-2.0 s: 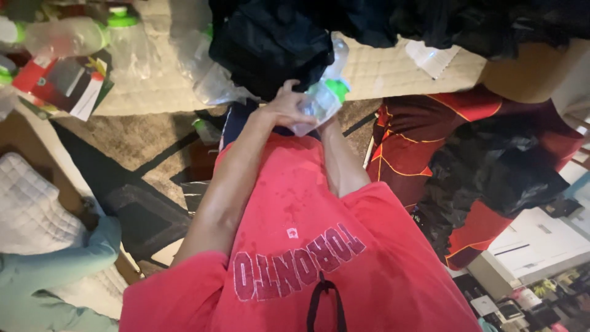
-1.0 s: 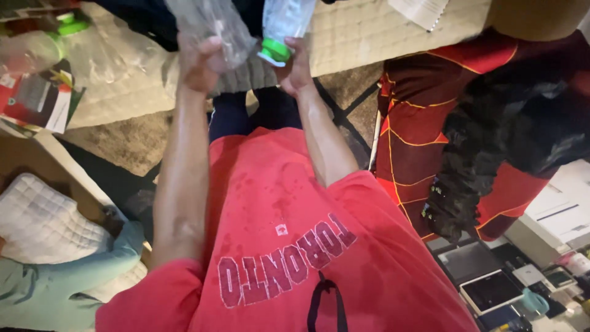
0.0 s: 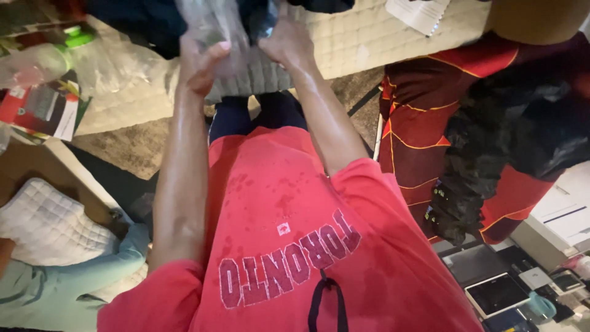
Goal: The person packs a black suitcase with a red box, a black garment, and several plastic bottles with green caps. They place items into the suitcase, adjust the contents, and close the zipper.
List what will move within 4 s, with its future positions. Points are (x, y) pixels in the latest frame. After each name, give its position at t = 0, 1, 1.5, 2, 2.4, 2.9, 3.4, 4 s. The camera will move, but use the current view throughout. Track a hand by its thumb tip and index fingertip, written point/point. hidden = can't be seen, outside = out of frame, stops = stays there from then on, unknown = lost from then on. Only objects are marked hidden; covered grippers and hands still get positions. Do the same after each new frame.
clear bottle with green cap: (217, 32) (197, 23) (64, 43) (291, 65) (195, 48) (97, 10) (165, 13) (267, 76)
black fabric bag: (143, 20) (143, 20) (170, 25) (250, 6) (248, 29) (193, 40) (82, 24) (82, 24)
left hand: (226, 48)/(229, 39) (232, 68)/(235, 52) (192, 69)/(154, 41) (302, 98)/(287, 62) (244, 64)/(196, 44) outside (232, 29)/outside (254, 83)/(265, 49)
right hand: (262, 37)/(279, 13) (247, 3)/outside (234, 43)/outside (303, 32)/(329, 4) (266, 38)/(271, 26) outside (233, 23)/outside (278, 62)/(275, 54)

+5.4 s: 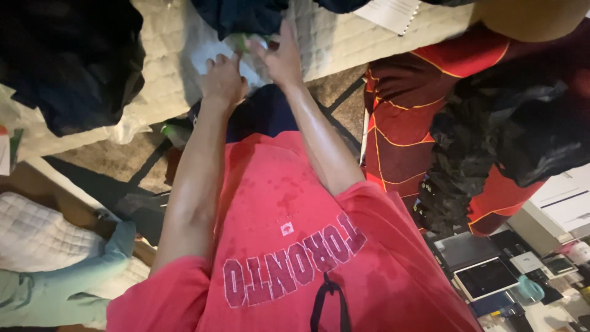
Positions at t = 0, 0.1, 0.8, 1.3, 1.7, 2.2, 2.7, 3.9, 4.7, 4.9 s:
clear bottle with green cap: (243, 41) (241, 40) (421, 115) stops
clear bottle with green cap: (209, 85) (209, 85) (209, 85) (209, 85) (214, 68) (211, 66) (219, 83) (330, 78) (357, 63) (346, 46)
clear bottle with green cap: hidden hidden hidden hidden (230, 68) (240, 82) (251, 93) (349, 99) (360, 63) (372, 33)
left hand: (241, 80)/(238, 53) (241, 80)/(240, 50) (240, 71)/(242, 58) (264, 73)/(267, 60) (213, 75)/(200, 58) (224, 60)/(200, 25) (228, 72)/(229, 81) (319, 103)/(321, 67) (351, 86)/(341, 42) (357, 68)/(338, 33)
right hand: (247, 40)/(282, 14) (252, 46)/(277, 14) (275, 52)/(279, 49) (264, 62)/(260, 57) (243, 78)/(254, 65) (228, 78)/(248, 59) (258, 63)/(242, 71) (369, 98)/(351, 74) (352, 63)/(371, 35) (365, 50)/(377, 21)

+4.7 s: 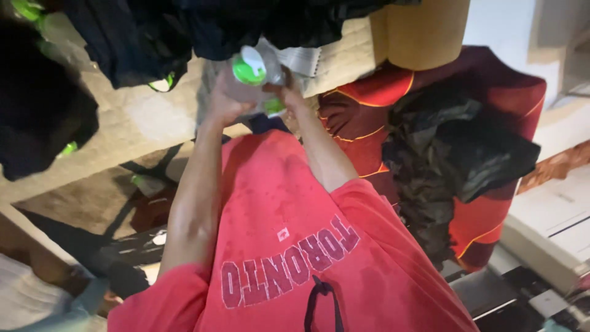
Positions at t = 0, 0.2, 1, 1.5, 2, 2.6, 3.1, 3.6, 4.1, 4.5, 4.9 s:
clear bottle with green cap: (245, 80) (220, 62) outside outside (182, 52) (159, 12) outside (188, 60) (239, 27) (252, 50) (270, 61)
clear bottle with green cap: (273, 88) (272, 59) (304, 10) (278, 39) outside outside (264, 24) (279, 4) outside outside (227, 5)
black fabric bag: (226, 26) (226, 26) (226, 26) (226, 26) (226, 26) (226, 26) (226, 26) (226, 26) (208, 20) (225, 7) (212, 8)
left hand: (255, 105)/(239, 67) (251, 86)/(225, 57) (268, 20)/outside outside (235, 50)/(204, 33) (208, 23)/(153, 19) outside (242, 69)/(213, 49) (256, 68)/(222, 37) (250, 94)/(240, 57) (268, 101)/(252, 54)
right hand: (263, 87)/(279, 63) (267, 74)/(275, 49) (292, 28)/outside (271, 66)/(293, 26) outside outside (269, 51)/(257, 12) (302, 30)/outside (264, 19)/outside outside (243, 29)/outside

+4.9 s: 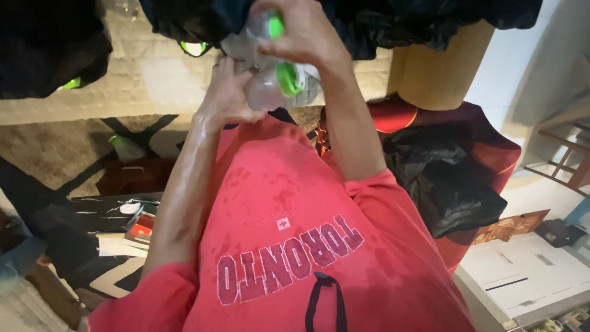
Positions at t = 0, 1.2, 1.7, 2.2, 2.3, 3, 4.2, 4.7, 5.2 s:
clear bottle with green cap: (275, 86) (270, 86) (201, 47) outside outside outside (310, 72) (301, 80) (292, 81)
clear bottle with green cap: (258, 32) (248, 43) (254, 43) hidden hidden hidden hidden hidden hidden
black fabric bag: (230, 18) (237, 16) (260, 14) (267, 26) (268, 29) (260, 29) outside stops
black fabric bag: hidden (363, 25) (363, 25) (363, 25) (363, 25) (363, 25) (235, 17) (228, 16) (237, 21)
left hand: (260, 118)/(257, 72) (259, 112)/(256, 73) (252, 80)/(234, 41) outside outside outside (208, 31)/(193, 9) (231, 61)/(220, 23) (237, 76)/(241, 47)
right hand: (261, 52)/(258, 13) (248, 48)/outside outside outside outside outside (306, 63)/(314, 58) (299, 82)/(308, 61) (286, 91)/(303, 66)

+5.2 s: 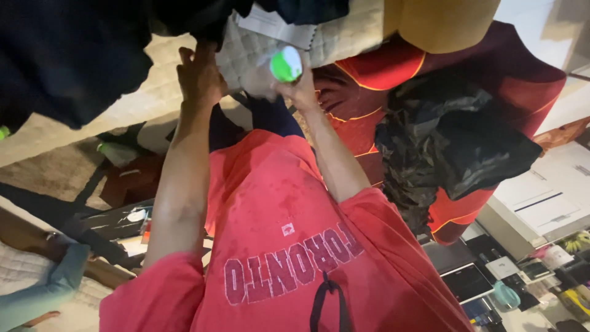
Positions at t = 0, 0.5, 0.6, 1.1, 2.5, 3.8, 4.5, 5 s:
clear bottle with green cap: (275, 72) (224, 31) (211, 28) (224, 22) hidden hidden hidden hidden
black fabric bag: (198, 17) (208, 14) (203, 12) outside (263, 12) (291, 6) outside outside
left hand: (215, 78)/(212, 43) (223, 86)/(219, 45) (223, 86)/(218, 42) (229, 79)/(224, 48) outside (239, 0)/outside (213, 18)/(213, 0) outside/(228, 5)
right hand: (270, 86)/(285, 51) (230, 49)/(233, 0) (227, 44)/outside (227, 56)/(217, 30) (277, 36)/(282, 21) outside outside outside

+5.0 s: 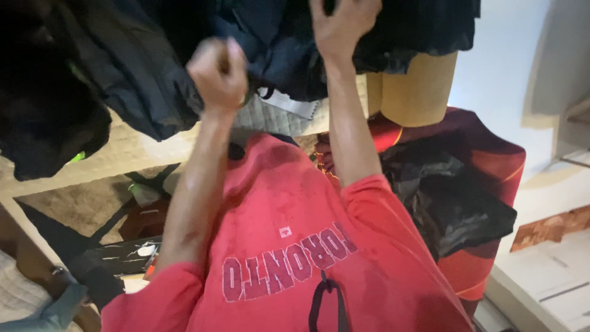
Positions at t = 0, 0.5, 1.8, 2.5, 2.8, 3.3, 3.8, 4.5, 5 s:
clear bottle with green cap: hidden hidden hidden (106, 11) (106, 11) (150, 71) (145, 109) (193, 139) (276, 107)
clear bottle with green cap: hidden hidden hidden (155, 24) (163, 32) (181, 74) (181, 108) (257, 125) (316, 60)
left hand: (235, 42)/(234, 60) (247, 17)/(234, 9) (119, 63)/(121, 60) (114, 37)/(107, 21) (118, 41)/(110, 22) (166, 80)/(141, 75) (153, 115)/(150, 97) (185, 132)/(205, 122) (274, 130)/(279, 89)
right hand: outside (309, 23)/(309, 30) (141, 73)/(138, 59) (155, 59)/(164, 10) (162, 67)/(175, 25) (168, 89)/(202, 76) (177, 123)/(186, 88) (262, 131)/(251, 109) (308, 68)/(328, 46)

